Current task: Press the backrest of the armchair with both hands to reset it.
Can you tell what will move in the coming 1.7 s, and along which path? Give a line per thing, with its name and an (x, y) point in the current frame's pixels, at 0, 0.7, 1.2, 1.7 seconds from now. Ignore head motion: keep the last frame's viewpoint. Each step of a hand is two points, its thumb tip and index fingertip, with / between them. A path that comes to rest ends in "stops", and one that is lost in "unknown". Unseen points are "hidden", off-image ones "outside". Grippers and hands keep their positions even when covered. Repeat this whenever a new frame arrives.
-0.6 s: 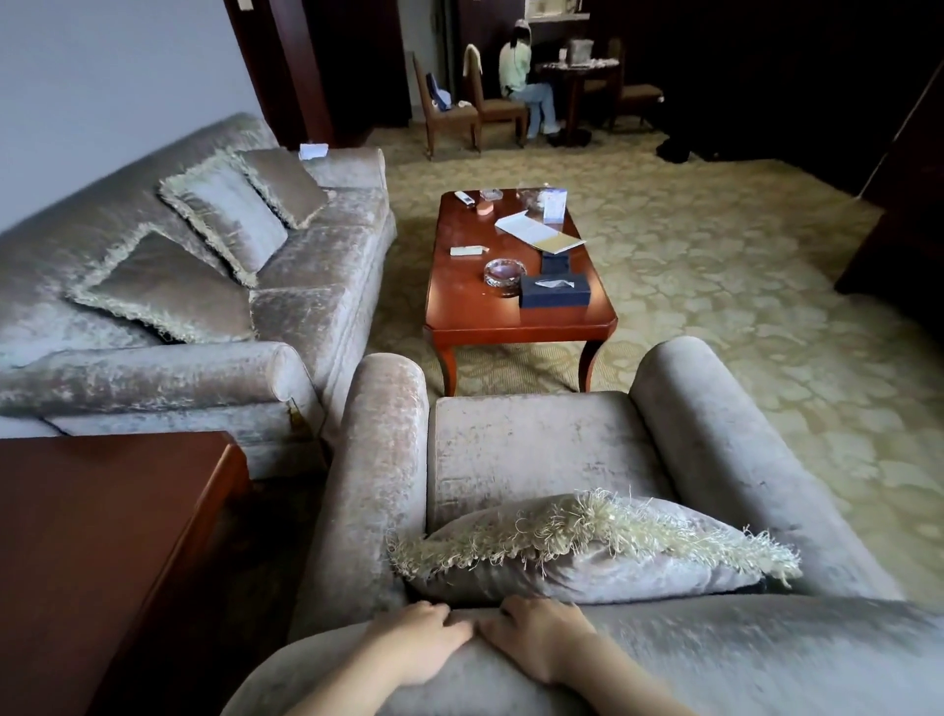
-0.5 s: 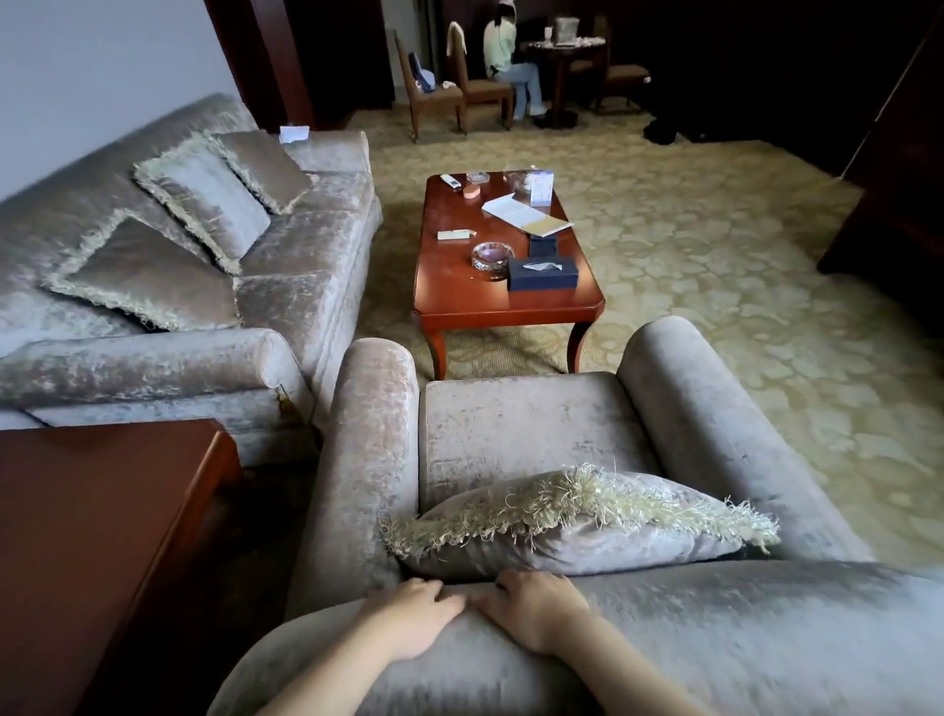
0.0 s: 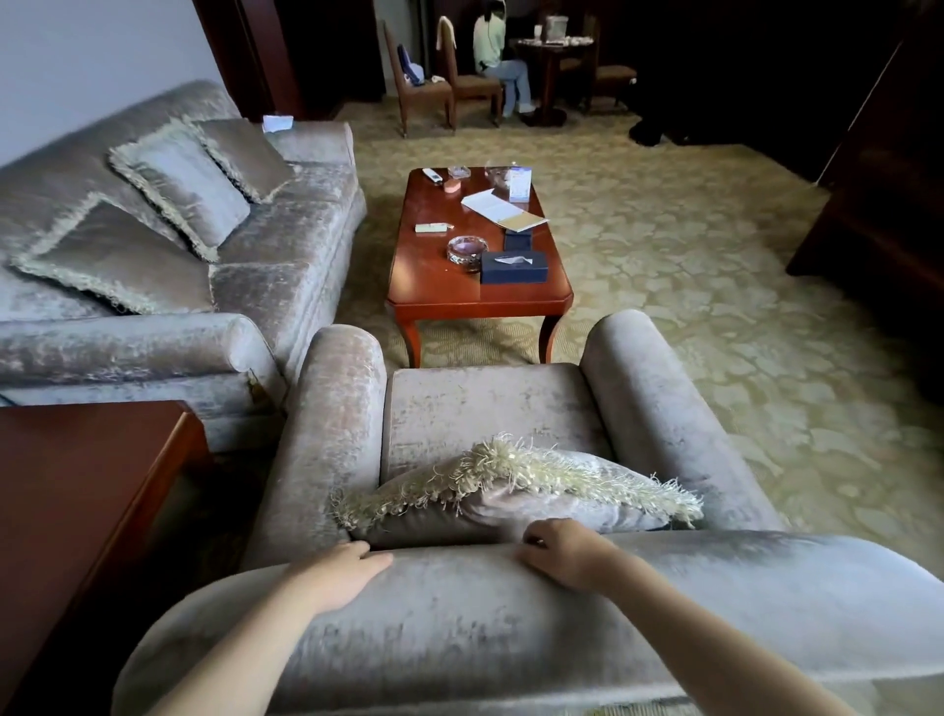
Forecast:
grey velvet armchair: (501, 495) (574, 495) (580, 498) (674, 519)
left hand: (392, 552)/(371, 556) (596, 548)/(570, 559) (589, 549)/(560, 533) (637, 559)/(575, 601)
right hand: (522, 549)/(533, 555) (684, 540)/(695, 555) (681, 537)/(682, 529) (823, 450)/(781, 422)

